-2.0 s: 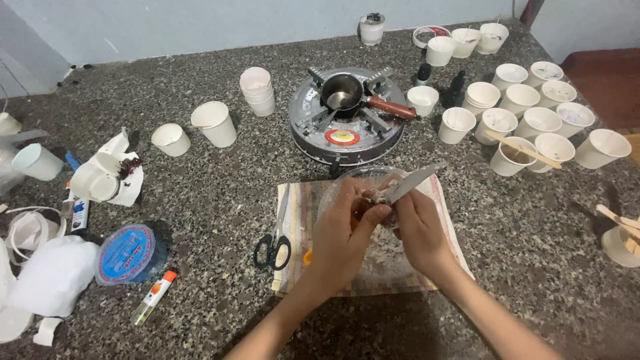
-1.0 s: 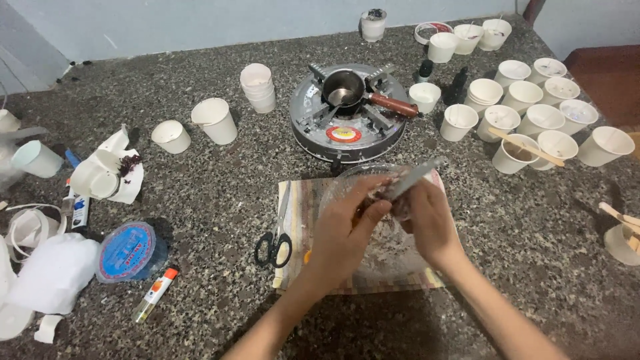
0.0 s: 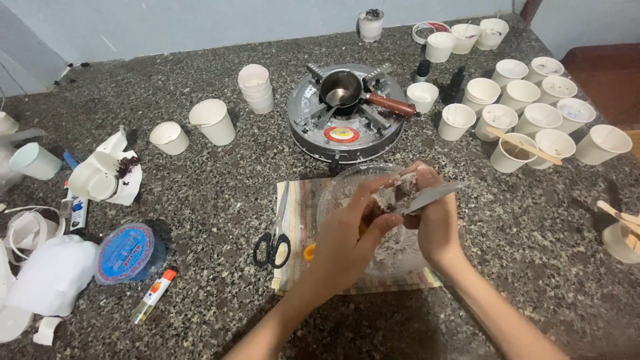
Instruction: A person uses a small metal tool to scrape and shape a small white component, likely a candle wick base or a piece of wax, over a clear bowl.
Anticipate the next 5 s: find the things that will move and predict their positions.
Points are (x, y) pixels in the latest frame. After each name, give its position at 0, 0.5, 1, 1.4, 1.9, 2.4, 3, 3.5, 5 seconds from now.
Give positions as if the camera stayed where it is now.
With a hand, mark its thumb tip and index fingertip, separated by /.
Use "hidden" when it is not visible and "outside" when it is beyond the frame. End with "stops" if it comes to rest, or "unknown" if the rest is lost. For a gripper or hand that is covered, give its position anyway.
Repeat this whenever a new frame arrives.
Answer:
small metal knife: (414, 203) (414, 195) (411, 193) (408, 192) (406, 191) (396, 179) (400, 179) (391, 173) (395, 178)
speckled white wax candle piece: (406, 192) (405, 195) (402, 199) (404, 197) (401, 201) (384, 204) (410, 166) (412, 168) (406, 171)
left hand: (397, 218)/(393, 181) (396, 212)/(391, 184) (394, 210)/(391, 185) (391, 209)/(391, 187) (389, 206)/(388, 188) (380, 194)/(380, 184) (379, 202)/(383, 170) (372, 197)/(382, 169) (381, 200)/(384, 177)
right hand: (420, 171)/(400, 187) (416, 169)/(399, 186) (413, 176)/(394, 200) (413, 176)/(396, 204) (399, 180)/(389, 214) (386, 198)/(378, 218) (410, 178)/(407, 156) (402, 177)/(412, 166) (412, 174)/(408, 165)

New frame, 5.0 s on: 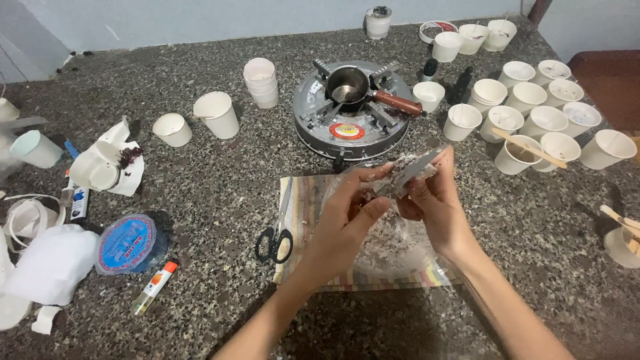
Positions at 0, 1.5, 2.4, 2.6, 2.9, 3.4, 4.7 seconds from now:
small metal knife: (404, 176) (402, 175) (409, 182) (414, 183) (412, 180) (408, 178) (415, 187)
speckled white wax candle piece: (414, 170) (414, 177) (415, 170) (417, 170) (409, 174) (403, 183) (411, 173)
left hand: (390, 198)/(393, 175) (387, 198)/(388, 186) (392, 205)/(395, 172) (391, 206)/(393, 169) (396, 202)/(395, 161) (391, 200)/(390, 170) (399, 207)/(394, 167)
right hand: (420, 173)/(416, 164) (414, 177)/(424, 169) (427, 173)/(409, 166) (425, 180)/(414, 171) (421, 177)/(410, 179) (418, 182)/(410, 182) (424, 176)/(414, 176)

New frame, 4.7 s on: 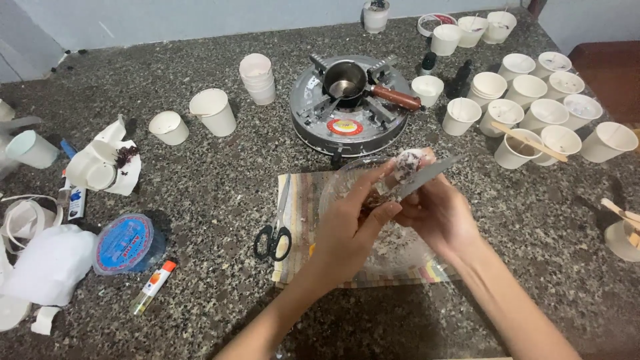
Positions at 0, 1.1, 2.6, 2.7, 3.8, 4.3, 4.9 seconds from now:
small metal knife: (412, 183) (393, 166) (414, 180) (407, 177) (415, 184) (396, 180) (398, 167)
speckled white wax candle piece: (409, 169) (393, 188) (404, 175) (400, 177) (419, 163) (412, 170) (417, 172)
left hand: (396, 204)/(391, 163) (375, 186)/(379, 180) (395, 205)/(386, 167) (390, 199)/(385, 167) (390, 204)/(377, 154) (398, 208)/(371, 181) (375, 185)/(395, 175)
right hand: (422, 172)/(412, 172) (404, 180)/(396, 156) (417, 178)/(406, 171) (410, 176)/(398, 169) (432, 149)/(415, 165) (411, 172)/(407, 176) (423, 152)/(407, 170)

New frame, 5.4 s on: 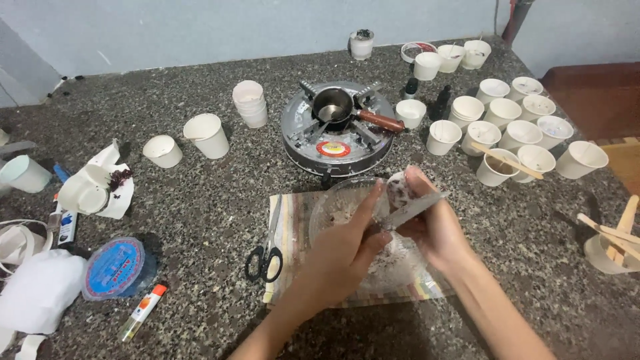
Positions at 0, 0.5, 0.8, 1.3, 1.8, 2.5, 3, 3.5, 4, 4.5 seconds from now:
small metal knife: (400, 216) (402, 217) (398, 214) (403, 207) (408, 217) (399, 206) (395, 200) (381, 191) (406, 224) (405, 223)
speckled white wax candle piece: (401, 193) (400, 198) (397, 200) (395, 203) (397, 205) (395, 207) (392, 209) (398, 200) stops
left hand: (389, 235)/(377, 184) (391, 236)/(385, 185) (385, 231)/(383, 190) (385, 233)/(382, 183) (393, 237)/(385, 183) (384, 227)/(383, 190) (380, 222)/(379, 195) (366, 213)/(374, 196) (397, 242)/(386, 183) (396, 241)/(388, 183)
right hand: (406, 171)/(408, 189) (409, 169)/(404, 194) (410, 178)/(399, 174) (404, 176)/(392, 203) (408, 173)/(395, 202) (400, 182)/(392, 193) (395, 192)/(401, 201) (402, 166)/(384, 190) (409, 173)/(390, 191) (410, 173)/(404, 194)

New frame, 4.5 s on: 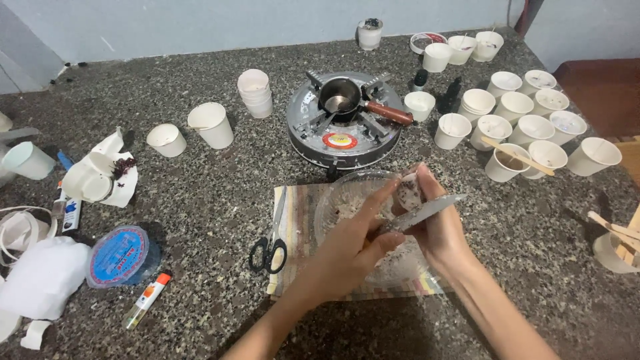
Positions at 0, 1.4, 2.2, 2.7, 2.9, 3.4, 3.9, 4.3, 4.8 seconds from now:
small metal knife: (413, 217) (401, 194) (392, 185) (402, 196) (399, 190) (393, 180) (399, 191) (402, 192) (390, 184)
speckled white wax candle piece: (408, 195) (400, 201) (396, 205) (404, 180) (402, 178) (401, 175) (402, 178) (401, 183) (397, 188)
left hand: (403, 235)/(396, 176) (385, 217)/(383, 198) (379, 208)/(386, 190) (388, 221)/(386, 183) (385, 216)/(387, 180) (373, 207)/(377, 171) (382, 216)/(383, 173) (382, 218)/(384, 180) (378, 209)/(379, 193)
right hand: (419, 166)/(411, 187) (402, 179)/(392, 187) (399, 180)/(390, 190) (427, 165)/(407, 170) (421, 170)/(391, 169) (408, 177)/(393, 170) (414, 177)/(388, 174) (408, 178)/(389, 189) (402, 187)/(392, 198)

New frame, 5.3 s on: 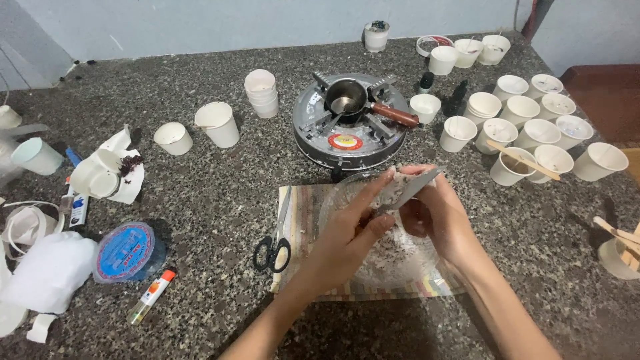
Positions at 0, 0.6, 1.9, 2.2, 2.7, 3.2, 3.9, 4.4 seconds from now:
small metal knife: (406, 194) (396, 185) (396, 184) (398, 189) (409, 193) (396, 182) (410, 193) (401, 192)
left hand: (388, 218)/(390, 176) (381, 209)/(384, 193) (383, 209)/(381, 199) (386, 212)/(386, 182) (392, 218)/(393, 177) (382, 207)/(384, 193) (392, 219)/(394, 179) (387, 214)/(388, 195)
right hand: (417, 191)/(401, 173) (409, 194)/(407, 173) (410, 202)/(407, 175) (410, 194)/(404, 182) (422, 198)/(413, 174) (407, 199)/(404, 185) (417, 204)/(414, 181) (412, 208)/(409, 166)

